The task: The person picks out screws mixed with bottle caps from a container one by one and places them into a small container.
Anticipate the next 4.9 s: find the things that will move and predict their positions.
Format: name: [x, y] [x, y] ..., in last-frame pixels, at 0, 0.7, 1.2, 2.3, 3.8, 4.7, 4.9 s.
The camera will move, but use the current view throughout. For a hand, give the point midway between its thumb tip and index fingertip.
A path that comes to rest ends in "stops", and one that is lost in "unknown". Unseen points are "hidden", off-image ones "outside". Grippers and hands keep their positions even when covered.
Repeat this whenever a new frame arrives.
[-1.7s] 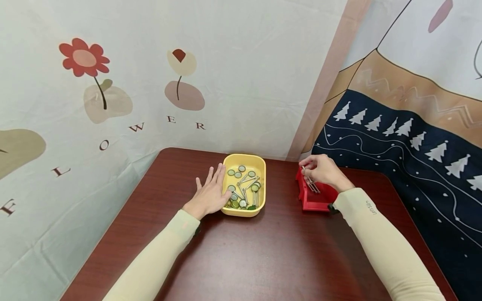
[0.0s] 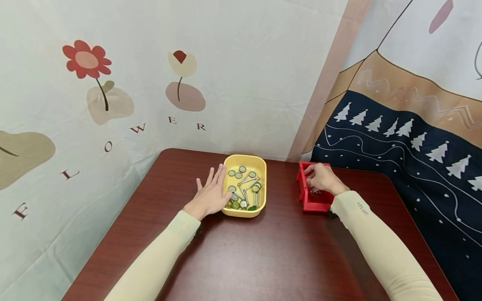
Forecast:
right hand: [300, 178] [302, 175] [297, 169] [244, 187] [237, 188] [238, 180] [238, 178]

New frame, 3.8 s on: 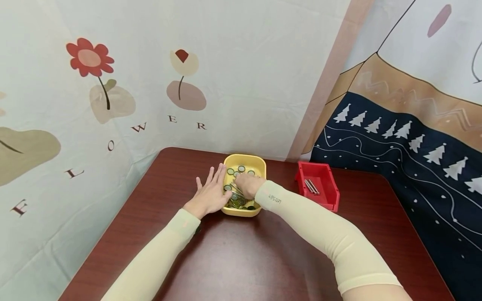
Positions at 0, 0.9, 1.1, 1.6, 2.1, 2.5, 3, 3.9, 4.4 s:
silver screw: hidden hidden [243, 174] [249, 171] [258, 170] [269, 172] [283, 172] [305, 172] [311, 175]
right hand: [237, 188] [238, 180] [238, 178] [241, 173] [250, 172] [259, 172] [273, 171] [297, 171] [303, 175]

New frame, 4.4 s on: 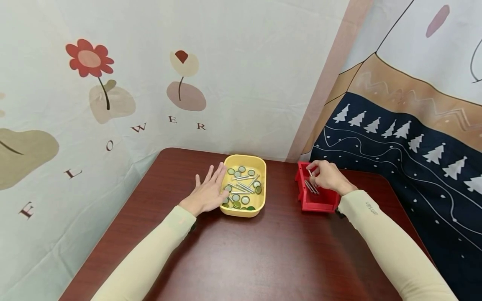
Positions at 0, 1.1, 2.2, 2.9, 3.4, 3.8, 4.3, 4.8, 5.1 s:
right hand: [303, 175] [299, 181] [298, 169] [266, 172] [245, 176] [232, 177] [228, 183] stops

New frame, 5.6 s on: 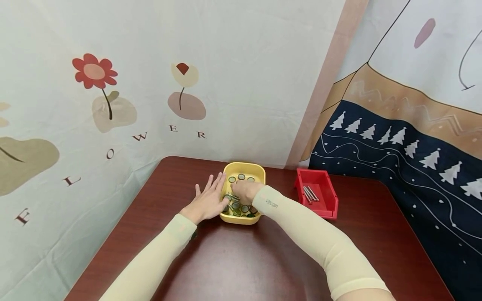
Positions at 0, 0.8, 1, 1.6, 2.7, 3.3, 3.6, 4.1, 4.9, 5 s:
silver screw: hidden [237, 193] [237, 193] [243, 188] [276, 184] [292, 182] [302, 181] [310, 180] [307, 186] hidden
right hand: [232, 198] [231, 200] [230, 199] [234, 191] [266, 186] [281, 181] [291, 179] [300, 180] stops

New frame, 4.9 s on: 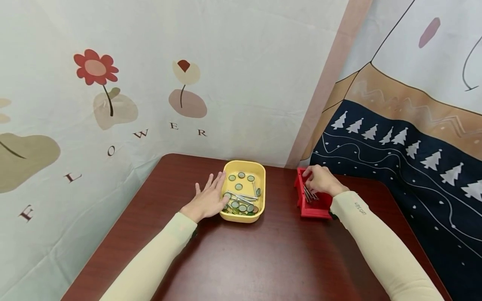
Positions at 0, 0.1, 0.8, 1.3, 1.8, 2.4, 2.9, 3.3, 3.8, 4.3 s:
right hand: [299, 181] [300, 178] [275, 174] [249, 180] [234, 187] [230, 197] [234, 199] [234, 195] [230, 189] [232, 191]

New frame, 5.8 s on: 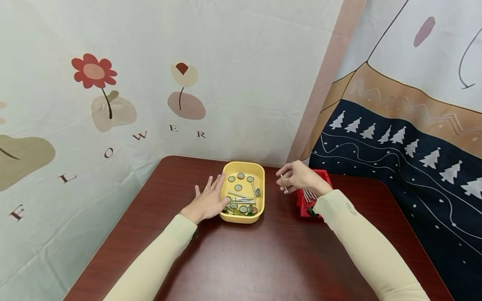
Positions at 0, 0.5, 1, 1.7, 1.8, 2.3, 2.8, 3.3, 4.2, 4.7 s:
silver screw: [284, 183] [301, 181] [312, 183] [314, 189] stops
right hand: [270, 180] [290, 178] [303, 182] [306, 181] [305, 180] [290, 174] [263, 180] [242, 189] [232, 200] [233, 194]

